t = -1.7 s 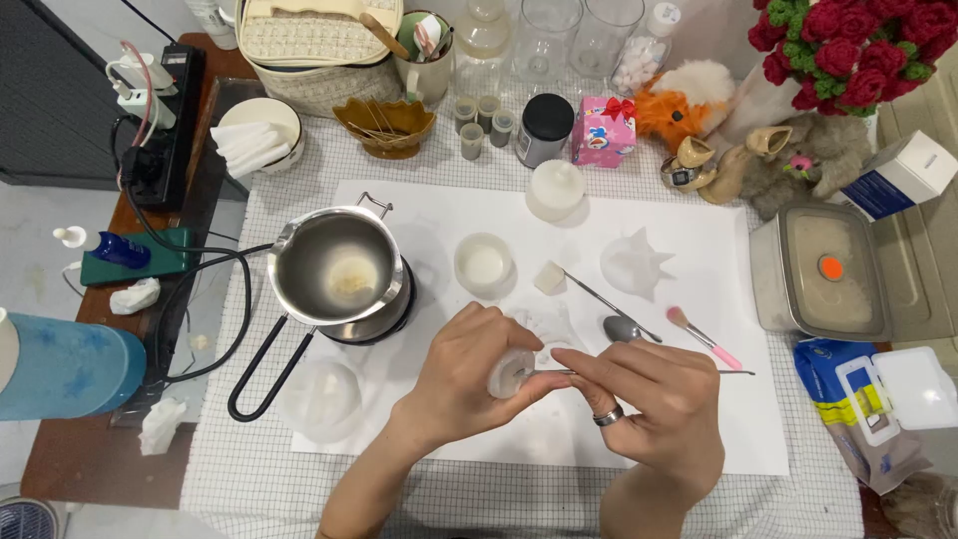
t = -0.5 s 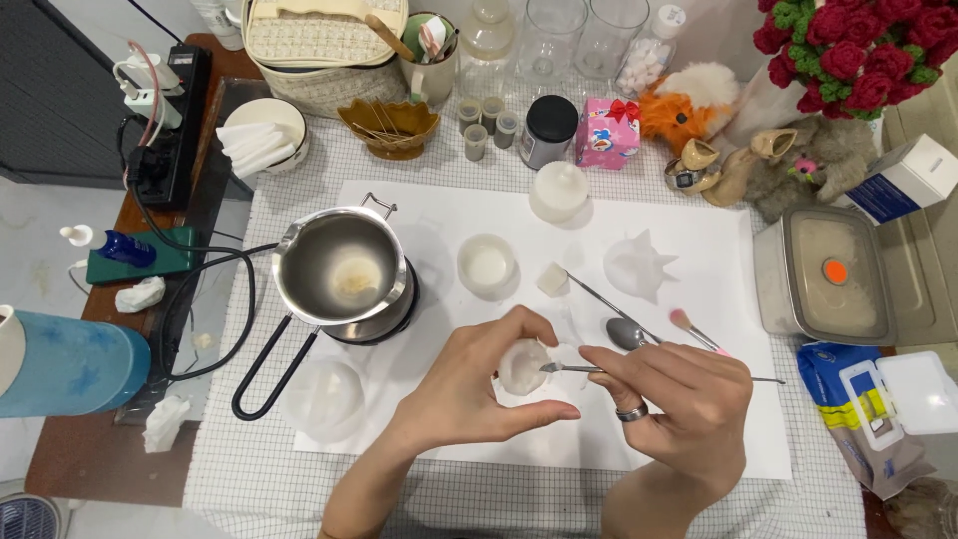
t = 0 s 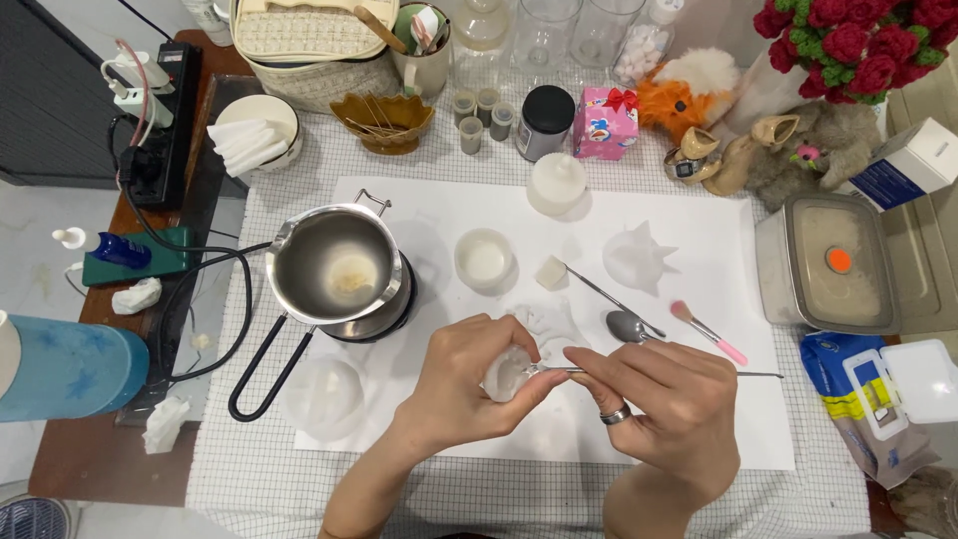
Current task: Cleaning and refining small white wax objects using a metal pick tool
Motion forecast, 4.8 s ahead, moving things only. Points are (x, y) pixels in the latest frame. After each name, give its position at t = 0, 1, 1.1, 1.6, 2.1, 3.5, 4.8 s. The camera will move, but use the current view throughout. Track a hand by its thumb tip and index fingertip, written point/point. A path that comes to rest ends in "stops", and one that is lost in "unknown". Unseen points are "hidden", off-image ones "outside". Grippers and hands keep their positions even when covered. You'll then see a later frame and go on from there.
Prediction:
small white hollow wax dome: (509, 374) (504, 388) (506, 388) (513, 377) (513, 349) (498, 375) (508, 361)
metal carving pick with flat tip: (654, 371) (647, 376) (647, 375) (649, 370) (651, 370) (631, 365) (663, 378)
left hand: (566, 375)/(531, 363) (557, 386)/(519, 396) (556, 386)/(521, 396) (557, 437)/(544, 341) (571, 396)/(534, 322) (555, 371)/(519, 359) (562, 389)/(527, 319)
right hand: (593, 355)/(572, 356) (607, 363)/(567, 368) (617, 373)/(568, 368) (596, 349)/(576, 356) (600, 341)/(576, 338) (578, 349)/(573, 364) (605, 367)/(596, 360)

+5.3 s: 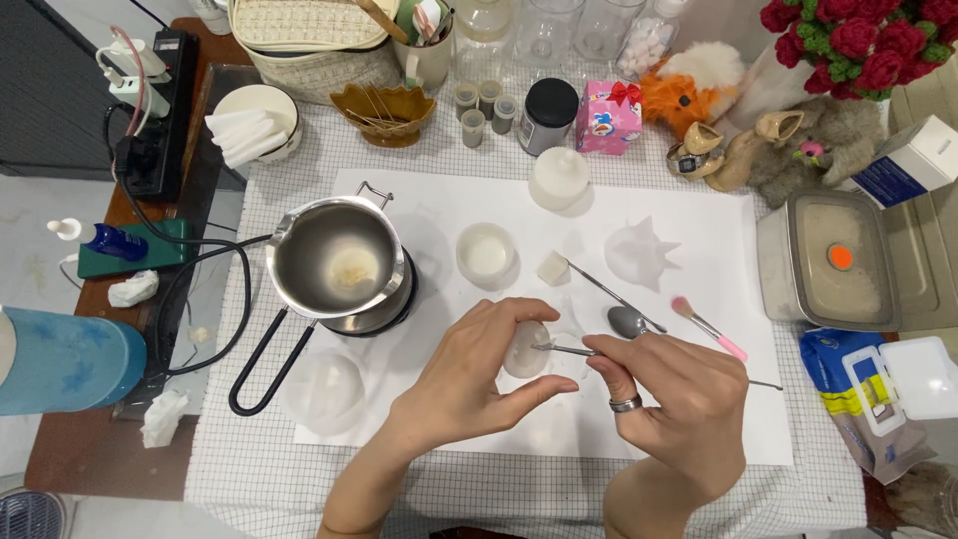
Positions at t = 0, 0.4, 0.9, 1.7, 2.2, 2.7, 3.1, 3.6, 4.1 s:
small white hollow wax dome: (525, 349) (501, 363) (495, 368) (493, 366) (499, 374) (497, 382) (509, 373) (477, 343) (482, 328)
metal carving pick with flat tip: (657, 367) (633, 359) (630, 355) (632, 364) (642, 360) (637, 359) (647, 359) (661, 369) (670, 363)
left hand: (573, 389)/(549, 317) (539, 343)/(519, 349) (535, 361)/(514, 365) (531, 366)/(515, 365) (539, 370)/(513, 368) (537, 385)/(507, 388) (564, 411)/(527, 345) (520, 382)/(509, 327) (492, 354)/(513, 322)
right hand: (595, 347)/(590, 344) (575, 339)/(563, 345) (573, 335)/(560, 346) (568, 360)/(565, 355) (597, 339)/(571, 351) (584, 339)/(567, 352) (587, 342)/(581, 343) (601, 363)/(594, 349) (614, 351)/(605, 338)

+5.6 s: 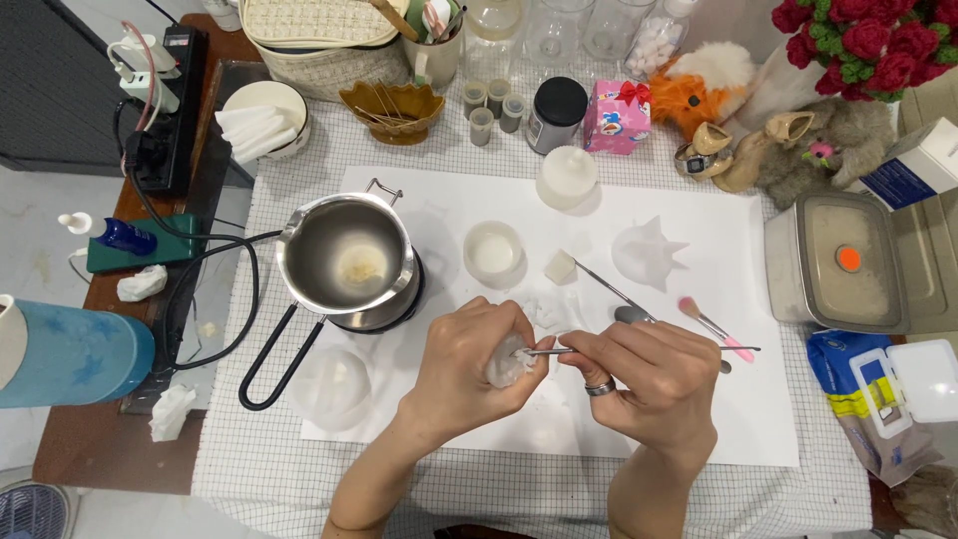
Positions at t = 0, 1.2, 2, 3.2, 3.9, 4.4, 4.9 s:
small white hollow wax dome: (507, 361) (506, 368) (519, 341) (499, 365) (501, 345) (502, 342) (500, 351)
left hand: (546, 348)/(523, 349) (553, 381)/(518, 380) (575, 360)/(537, 323) (547, 364)/(520, 370) (556, 369)/(528, 295) (569, 363)/(529, 313) (543, 340)/(521, 343)
right hand: (566, 338)/(570, 341) (569, 338)/(567, 345) (584, 328)/(577, 322) (610, 342)/(568, 340) (605, 327)/(573, 329) (626, 352)/(571, 330) (585, 339)/(571, 332)

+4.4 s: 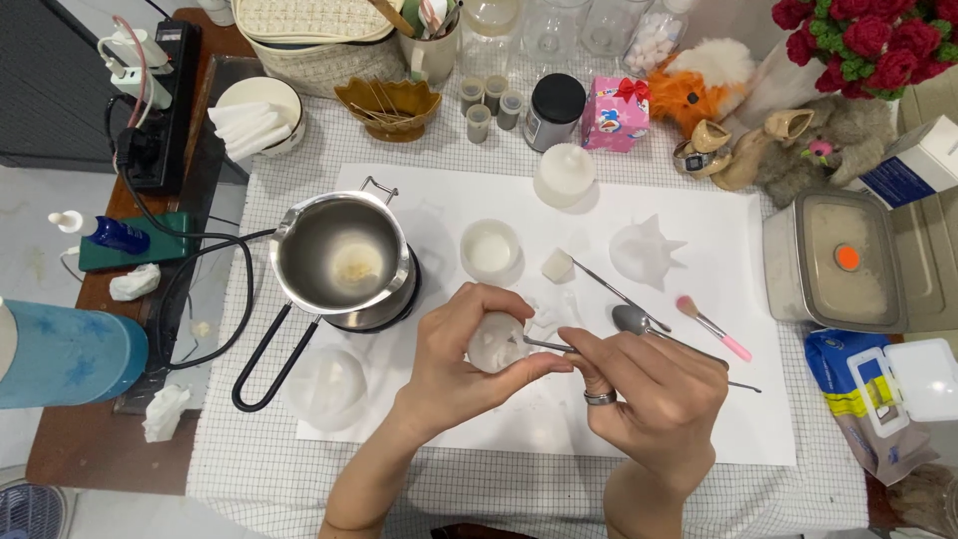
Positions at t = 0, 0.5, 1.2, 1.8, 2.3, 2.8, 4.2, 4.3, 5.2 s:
small white hollow wax dome: (497, 343) (494, 353) (495, 369) (500, 347) (503, 354) (504, 347) (504, 367) (505, 369) (496, 352)
left hand: (564, 364)/(524, 314) (539, 341)/(516, 344) (543, 365)/(511, 371) (550, 330)/(518, 333) (555, 335)/(522, 335) (559, 349)/(513, 329) (565, 372)/(529, 359) (566, 371)/(529, 361) (564, 380)/(528, 342)
right hand: (622, 353)/(566, 331) (580, 340)/(566, 333) (619, 358)/(565, 334) (578, 375)/(573, 366) (582, 337)/(577, 331) (588, 323)/(584, 326) (597, 340)/(570, 349) (604, 341)/(573, 352) (585, 361)/(575, 355)

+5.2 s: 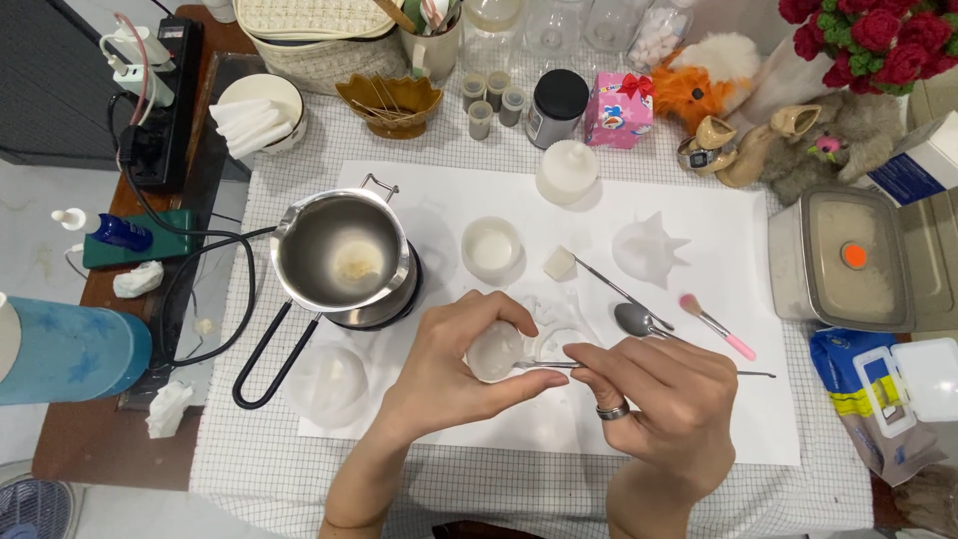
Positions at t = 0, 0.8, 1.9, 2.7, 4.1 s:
left hand: (565, 379)/(528, 340) (558, 375)/(526, 371) (568, 376)/(535, 350) (553, 357)/(524, 367) (554, 365)/(518, 343)
right hand: (585, 360)/(576, 354) (579, 346)/(570, 349) (621, 356)/(566, 350) (604, 344)/(563, 349) (608, 348)/(565, 343)

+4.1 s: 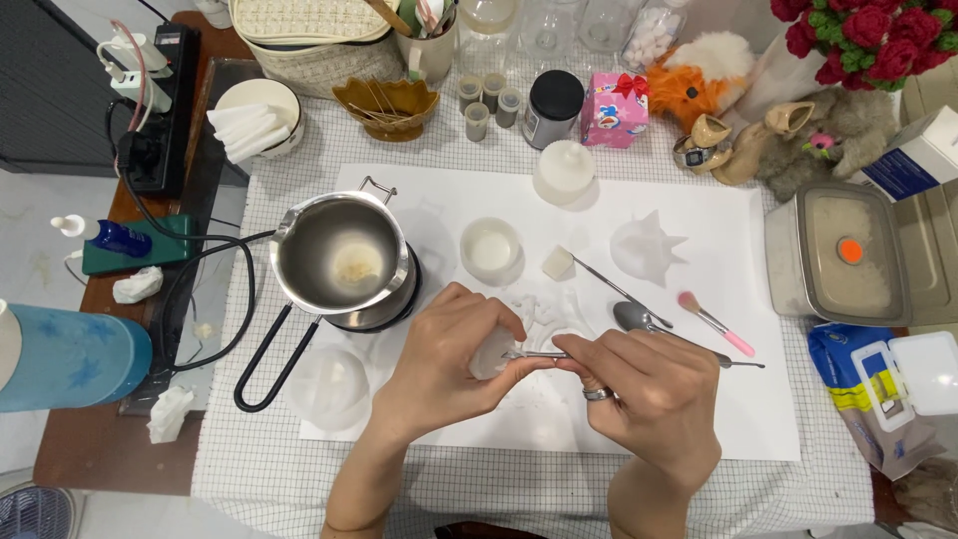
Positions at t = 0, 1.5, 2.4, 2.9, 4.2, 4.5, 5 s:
small white hollow wax dome: (493, 353) (498, 353) (502, 358) (501, 370) (500, 368) (500, 378) (506, 343)
left hand: (554, 363)/(518, 342) (550, 391)/(521, 340) (539, 348)/(519, 351) (544, 373)/(509, 378) (567, 377)/(521, 360) (563, 407)/(525, 384) (554, 400)/(535, 328)
right hand: (608, 346)/(565, 342) (584, 352)/(581, 338) (588, 332)/(567, 339) (582, 329)/(566, 337) (609, 348)/(568, 346) (588, 341)/(568, 347) (588, 346)/(582, 335)

